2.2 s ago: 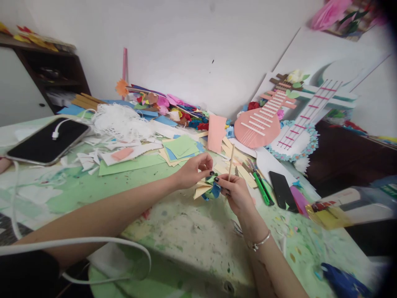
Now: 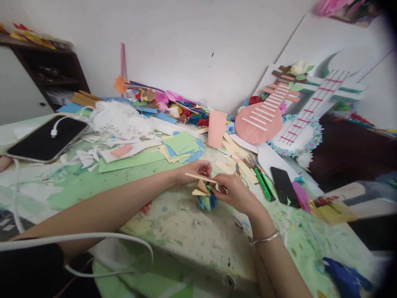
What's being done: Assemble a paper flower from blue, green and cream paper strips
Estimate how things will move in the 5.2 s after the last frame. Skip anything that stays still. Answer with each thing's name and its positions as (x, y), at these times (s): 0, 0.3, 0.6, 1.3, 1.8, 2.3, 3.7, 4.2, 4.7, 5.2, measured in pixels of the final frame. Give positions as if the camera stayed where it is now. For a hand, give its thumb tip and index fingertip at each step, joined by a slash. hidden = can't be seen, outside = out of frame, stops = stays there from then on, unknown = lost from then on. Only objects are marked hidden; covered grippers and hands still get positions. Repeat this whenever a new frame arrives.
blue, green and cream paper flower: (206, 195) (205, 195) (204, 195) (201, 192) (204, 185) (210, 178) stops
thin wooden stick: (202, 178) (197, 180) (198, 183) (199, 179) (203, 178) (232, 157) (211, 158) stops
left hand: (214, 183)/(209, 175) (213, 181)/(205, 174) (210, 181)/(202, 172) (209, 179)/(199, 171) (206, 172)/(196, 167) (204, 170)/(200, 170) (205, 168)/(210, 170) (210, 167)/(208, 167) (207, 168)/(205, 170) (207, 168)/(204, 170)
right hand: (216, 190)/(211, 191) (214, 191)/(209, 188) (213, 191)/(208, 187) (213, 190)/(210, 188) (213, 187)/(208, 179) (220, 169)/(221, 165) (210, 175)/(211, 168) (210, 172)/(212, 169) (212, 172)/(215, 170) (214, 173)/(215, 170)

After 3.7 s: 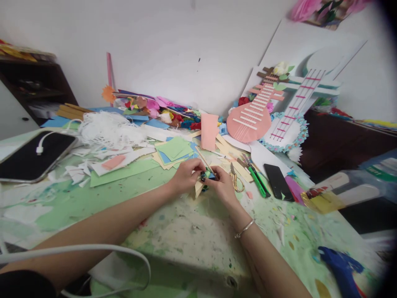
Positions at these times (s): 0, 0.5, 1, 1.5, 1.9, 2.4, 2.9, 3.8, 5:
blue, green and cream paper flower: (204, 182) (204, 182) (205, 181) (205, 181) (203, 180) (204, 189) (201, 194) (197, 202) (194, 210)
thin wooden stick: (205, 161) (207, 161) (208, 160) (208, 160) (207, 161) (207, 164) (208, 166) (205, 169) (199, 179)
left hand: (200, 171)/(205, 173) (205, 171)/(203, 170) (202, 172)/(200, 174) (202, 171)/(199, 174) (204, 169)/(200, 170) (204, 176)/(205, 176) (203, 179)/(206, 181) (199, 192)/(201, 189) (194, 196)/(198, 195)
right hand: (205, 178)/(206, 171) (205, 175)/(207, 172) (207, 175)/(210, 173) (209, 175)/(209, 173) (207, 174)/(210, 174) (210, 181)/(211, 181) (212, 187)/(211, 187) (207, 192)/(208, 193) (206, 200)/(207, 202)

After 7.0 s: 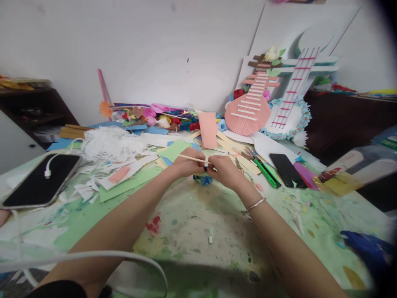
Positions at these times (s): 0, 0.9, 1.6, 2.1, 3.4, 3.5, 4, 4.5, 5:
left hand: (203, 169)/(202, 171) (203, 168)/(204, 169) (201, 168)/(203, 168) (200, 169)/(201, 171) (202, 165)/(204, 166) (202, 165)/(204, 165) (203, 167)/(205, 164) (211, 165)/(207, 165) (211, 168)/(205, 162)
right hand: (210, 168)/(211, 171) (212, 169)/(212, 171) (210, 167)/(212, 172) (209, 169)/(210, 173) (212, 167)/(208, 170) (211, 168)/(205, 165) (214, 168)/(205, 161) (213, 167)/(205, 165) (213, 170)/(209, 177)

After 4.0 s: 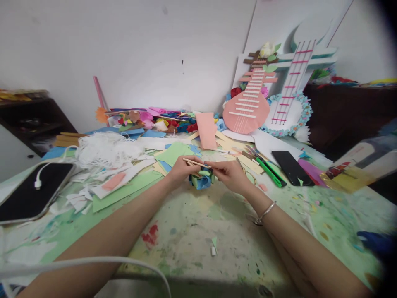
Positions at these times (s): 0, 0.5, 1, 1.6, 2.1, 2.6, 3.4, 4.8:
blue, green and cream paper flower: (202, 179) (202, 180) (203, 182) (209, 189) (208, 182) (205, 177) (201, 179) (203, 190)
thin wooden stick: (197, 163) (195, 163) (196, 164) (206, 167) (214, 169) (216, 161) (224, 162) (221, 167)
left hand: (202, 169)/(204, 166) (210, 166)/(206, 166) (210, 170)/(204, 163) (210, 174)/(212, 176) (206, 172)/(208, 175) (204, 166)/(205, 168) (203, 169)/(205, 168) (200, 177)/(201, 178)
right hand: (214, 169)/(204, 163) (212, 169)/(204, 167) (212, 171)/(209, 179) (216, 175)/(220, 184) (222, 160)/(223, 167) (206, 176)/(209, 177) (209, 165)/(207, 170) (208, 173)/(207, 172)

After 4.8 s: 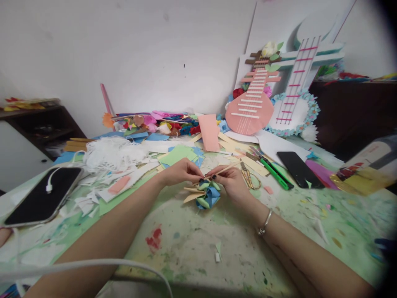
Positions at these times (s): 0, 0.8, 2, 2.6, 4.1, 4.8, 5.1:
blue, green and cream paper flower: (206, 194) (211, 190) (212, 189) (214, 191) (212, 180) (212, 182) (213, 184)
thin wooden stick: (225, 170) (226, 169) (224, 170) (229, 169) (224, 159) (209, 166) (213, 167)
left hand: (203, 180)/(204, 181) (211, 178)/(208, 178) (207, 179)/(204, 180) (209, 182)/(205, 183) (212, 178)/(215, 169) (211, 180)/(212, 170) (211, 181)/(210, 174)
right hand: (211, 176)/(209, 175) (211, 174)/(211, 175) (213, 177)/(212, 176) (214, 178)/(213, 177) (217, 170)/(220, 170) (215, 177)/(217, 174) (216, 177)/(219, 176)

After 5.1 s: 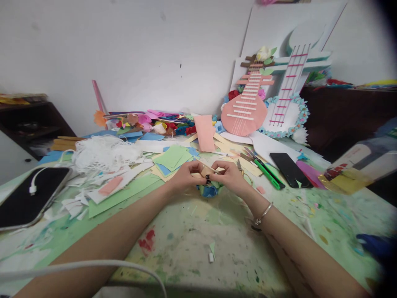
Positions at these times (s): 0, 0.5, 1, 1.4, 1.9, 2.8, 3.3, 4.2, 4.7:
blue, green and cream paper flower: (208, 185) (207, 187) (206, 177) (204, 176) (206, 180) (203, 190) stops
left hand: (206, 182)/(204, 175) (208, 181)/(208, 175) (208, 178)/(210, 174) (203, 178)/(210, 172) (206, 180)/(208, 178) (205, 177)/(207, 162) (207, 181)/(211, 178) (209, 179)/(205, 177) (209, 179)/(207, 166)

